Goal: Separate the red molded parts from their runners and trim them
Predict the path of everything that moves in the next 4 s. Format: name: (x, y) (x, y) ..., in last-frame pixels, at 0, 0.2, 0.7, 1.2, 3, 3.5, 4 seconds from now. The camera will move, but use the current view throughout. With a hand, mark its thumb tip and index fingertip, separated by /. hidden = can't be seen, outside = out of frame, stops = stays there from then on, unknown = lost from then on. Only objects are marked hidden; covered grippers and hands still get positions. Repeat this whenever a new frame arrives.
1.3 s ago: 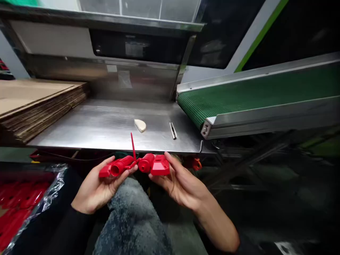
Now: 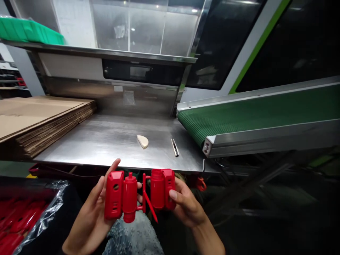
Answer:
red molded plastic part: (121, 196) (121, 206) (119, 212) (102, 210) hidden hidden (139, 218)
red molded plastic part: (163, 188) (164, 194) (165, 202) (173, 166) hidden (162, 147) (162, 147)
red plastic runner: (146, 198) (149, 211) (145, 211) (123, 205) hidden hidden hidden
left hand: (106, 176)/(115, 164) (106, 195)/(122, 178) (111, 190)/(135, 184) (108, 178)/(125, 183) unknown
right hand: (172, 193)/(161, 175) (172, 202)/(162, 181) (170, 206)/(160, 188) (168, 173)/(168, 160) unknown

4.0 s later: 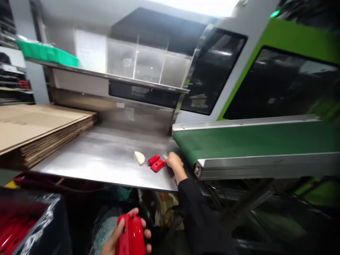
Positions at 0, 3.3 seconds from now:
red molded plastic part: (131, 236) (94, 244)
left hand: (128, 215)/(135, 206) (95, 204)/(103, 198)

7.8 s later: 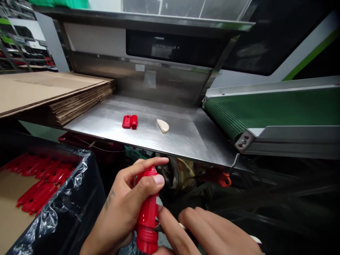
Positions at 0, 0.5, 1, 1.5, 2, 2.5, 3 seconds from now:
red molded plastic part: (148, 211) (149, 202) (141, 165) (155, 169) (154, 179) (144, 171) (137, 175)
trimming knife: hidden hidden (182, 179) (189, 130) (199, 136) stops
left hand: (164, 172)/(165, 158) (162, 165)/(160, 152) (161, 157)/(151, 141) (153, 159)/(137, 135) (137, 155)/(145, 146) (132, 150)/(147, 150) (129, 157)/(139, 157)

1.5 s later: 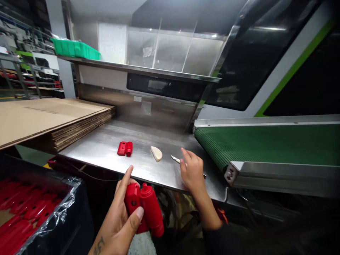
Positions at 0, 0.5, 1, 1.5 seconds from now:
red molded plastic part: (143, 208) (142, 221) (134, 210) (127, 213)
trimming knife: (180, 161) (188, 169) stops
left hand: (142, 199)/(130, 169) (128, 193)/(137, 181) (123, 185)/(138, 184) (121, 190)/(130, 191)
right hand: (182, 161)/(182, 152) (154, 196)/(146, 187) (147, 188)/(141, 195) (137, 190)/(131, 207)

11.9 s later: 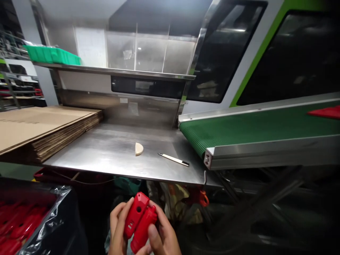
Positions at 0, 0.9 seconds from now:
red molded plastic part: (140, 222) (97, 238)
cream half-round sponge: (139, 149) (132, 154)
left hand: (143, 249)/(126, 205) (83, 212)/(108, 207)
right hand: (155, 224)/(150, 205) (134, 150)/(137, 150)

